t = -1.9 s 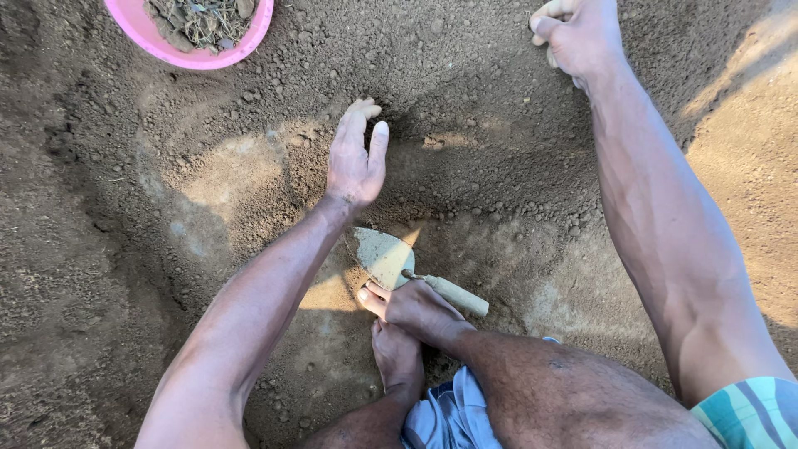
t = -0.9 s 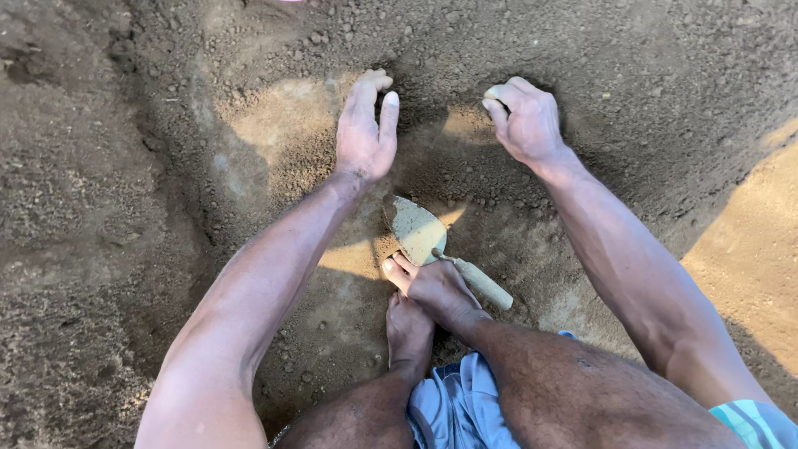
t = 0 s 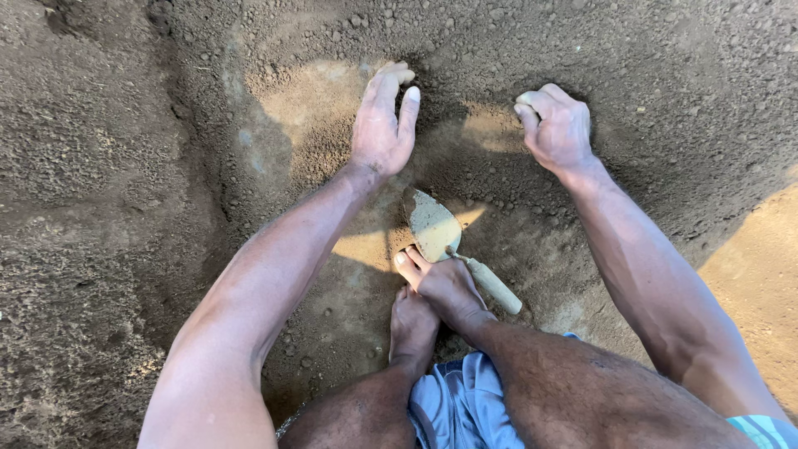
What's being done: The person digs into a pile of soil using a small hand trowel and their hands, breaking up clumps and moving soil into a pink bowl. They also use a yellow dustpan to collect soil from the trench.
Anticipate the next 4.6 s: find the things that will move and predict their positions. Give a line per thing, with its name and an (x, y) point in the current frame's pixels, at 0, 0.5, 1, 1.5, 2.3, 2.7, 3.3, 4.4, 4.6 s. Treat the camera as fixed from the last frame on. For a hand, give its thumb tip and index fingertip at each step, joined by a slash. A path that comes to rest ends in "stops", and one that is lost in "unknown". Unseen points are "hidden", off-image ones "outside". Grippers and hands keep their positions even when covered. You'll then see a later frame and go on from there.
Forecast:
left hand: (412, 91)/(410, 77) (411, 89)/(408, 76) (410, 90)/(406, 75) (410, 92)/(408, 75) (389, 90)/(387, 71) (399, 96)/(399, 81) (446, 95)/(448, 79) (433, 104)/(435, 89) (431, 107)/(432, 91)
right hand: (518, 101)/(518, 101) (510, 100)/(509, 103) (500, 101)/(502, 96) (493, 106)/(498, 98) outside outside (577, 113)/(576, 109) (490, 164)/(492, 160) (489, 172)/(495, 167)

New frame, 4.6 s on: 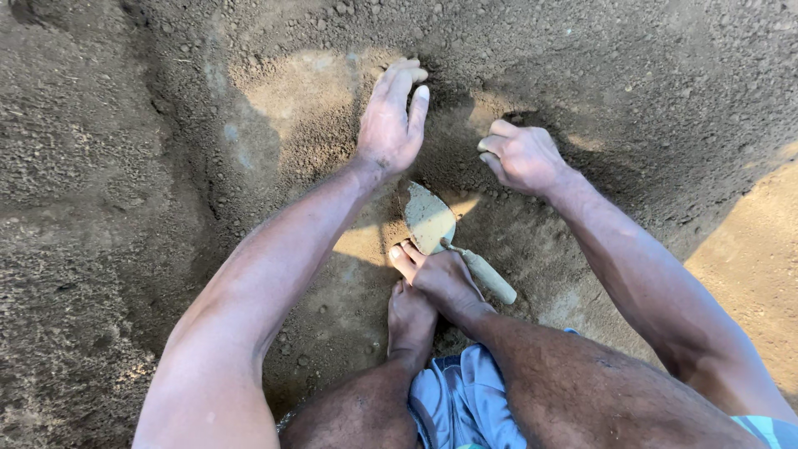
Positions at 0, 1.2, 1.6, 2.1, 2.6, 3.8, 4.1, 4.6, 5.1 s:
left hand: (421, 92)/(421, 76) (273, 98)/(268, 79) (168, 67)/(134, 29) (181, 46)/(180, 45) (317, 29)/(307, 20) (369, 41)/(352, 5) (362, 17)/outside (483, 14)/outside (515, 74)/(518, 43)
right hand: (482, 158)/(487, 153) outside (306, 237)/(271, 218) (306, 136)/(309, 80) (438, 51)/(456, 20) (493, 209)/(504, 209) (577, 134)/(586, 125) (594, 162)/(594, 158) (609, 140)/(613, 130)

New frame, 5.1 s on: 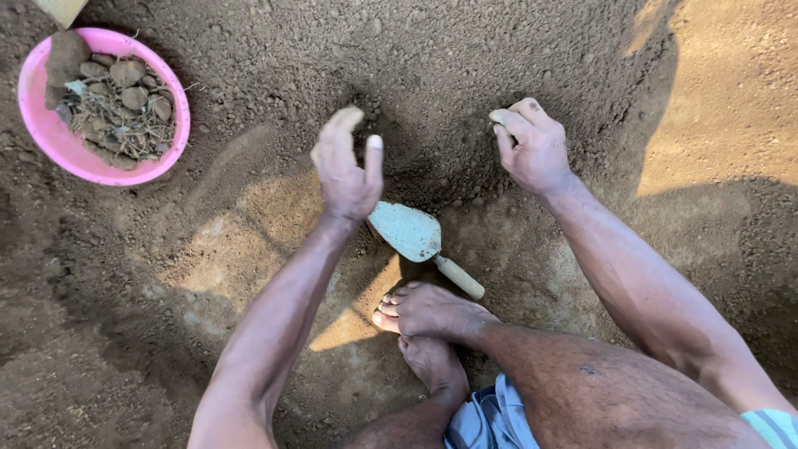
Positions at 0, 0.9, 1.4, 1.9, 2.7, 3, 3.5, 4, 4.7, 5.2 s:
left hand: (373, 137)/(357, 111) (455, 150)/(445, 145) (443, 155)/(438, 154) (431, 156)/(427, 156) (315, 201)/(307, 191) (251, 196)/(248, 198) (126, 178)/(140, 165) (164, 160)/(167, 158) (424, 110)/(382, 71) outside
right hand: (500, 125)/(496, 117) (491, 145)/(489, 140) (475, 129)/(487, 130) (481, 151)/(471, 153) (344, 149)/(342, 154) (205, 74)/(194, 68) (251, 163)/(226, 115) (443, 24)/outside (442, 173)/(442, 144) outside

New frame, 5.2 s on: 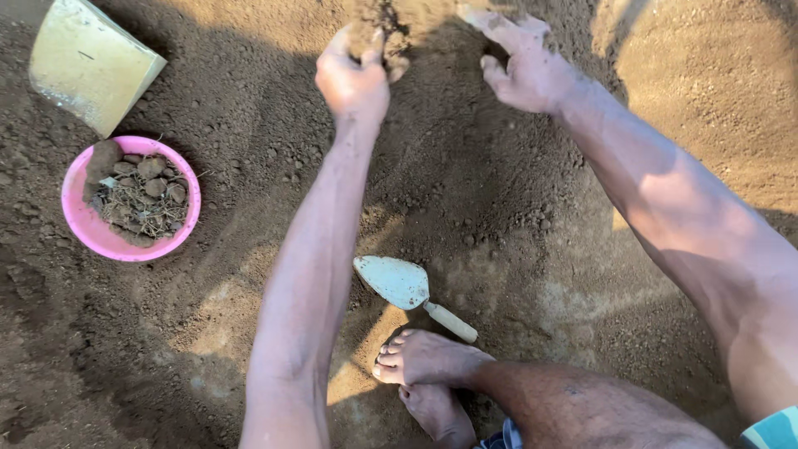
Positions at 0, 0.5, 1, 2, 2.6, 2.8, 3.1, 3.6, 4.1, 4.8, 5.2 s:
pink plastic bowl: (131, 198) (131, 198) (131, 198) (131, 198) (131, 198) (131, 198) (131, 198) (131, 198) (58, 187) (41, 194) outside
yellow plastic dustpan: (92, 65) (92, 65) (92, 65) (92, 65) (92, 65) (92, 65) (92, 65) (92, 65) (92, 65) outside (291, 95)
left hand: (378, 38)/(383, 30) (355, 159)/(364, 187) (409, 175)/(409, 178) (377, 191)/(368, 195) (255, 231)/(242, 220) (196, 258)/(186, 249) (163, 263)/(162, 255) (155, 252)/(157, 243) (117, 236)/(126, 224) (110, 228)/(107, 224) (71, 163)/(72, 159)
right hand: (492, 72)/(478, 64) (549, 229)/(553, 226) (526, 151)/(529, 146) (436, 162)/(436, 156) (153, 190)/(126, 172) (167, 149)/(154, 136) (183, 151)/(175, 146) (180, 137)/(178, 138) (155, 140)/(157, 140) outside (349, 142)/(345, 132)

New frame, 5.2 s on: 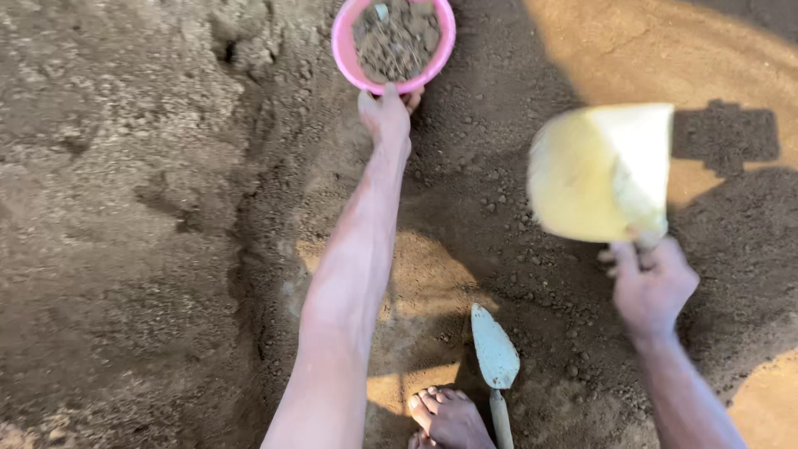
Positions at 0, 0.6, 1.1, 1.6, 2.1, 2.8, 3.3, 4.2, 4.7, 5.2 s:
small hand trowel: (496, 368) (496, 368) (496, 368) (482, 320) outside hidden hidden hidden outside (197, 292)
yellow plastic dustpan: (601, 172) (527, 294) (499, 208) (481, 414) stops
left hand: (388, 86)/(387, 83) (497, 212)/(499, 210) (467, 220)/(454, 192) (361, 341)/(347, 312) outside outside outside outside outside outside
right hand: (620, 236)/(624, 228) (570, 348)/(583, 329) (517, 364)/(520, 335) (492, 347)/(483, 322) outside outside outside outside outside (275, 351)/(271, 324)

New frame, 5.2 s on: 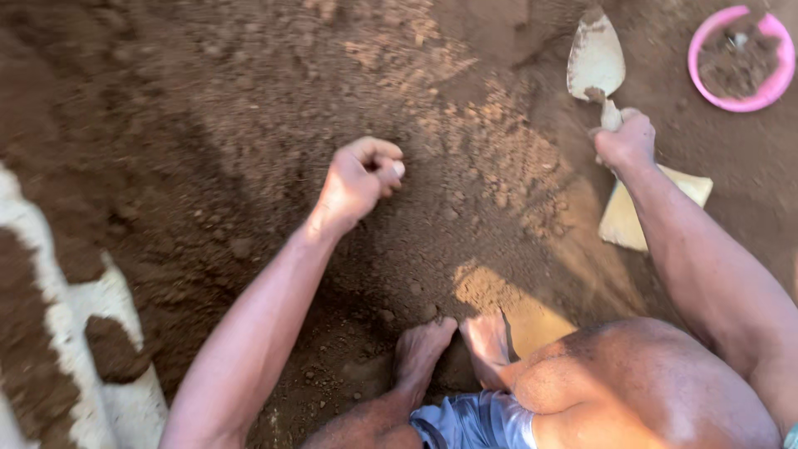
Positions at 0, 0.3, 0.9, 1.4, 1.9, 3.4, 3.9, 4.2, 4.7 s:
small hand trowel: (600, 77) (621, 134) stops
yellow plastic dustpan: (648, 210) (754, 196) (733, 197) (509, 219) (390, 280) (392, 271) (389, 268) (379, 278) (361, 275)
left hand: (404, 165)/(404, 158) (521, 242)/(532, 222) (560, 303)/(563, 285) (456, 249)/(467, 239) (357, 320)/(369, 310) (383, 299)/(387, 277) (380, 298)/(384, 277) (370, 305)/(373, 283) (357, 303)/(356, 280)
right hand: (588, 134)/(602, 127) (686, 217)/(695, 183) (736, 232)/(726, 215) (540, 163)/(539, 153) (443, 189)/(441, 191) (415, 159)/(407, 159) (434, 162)/(446, 165) (387, 191)/(391, 192) (414, 171)/(417, 171)

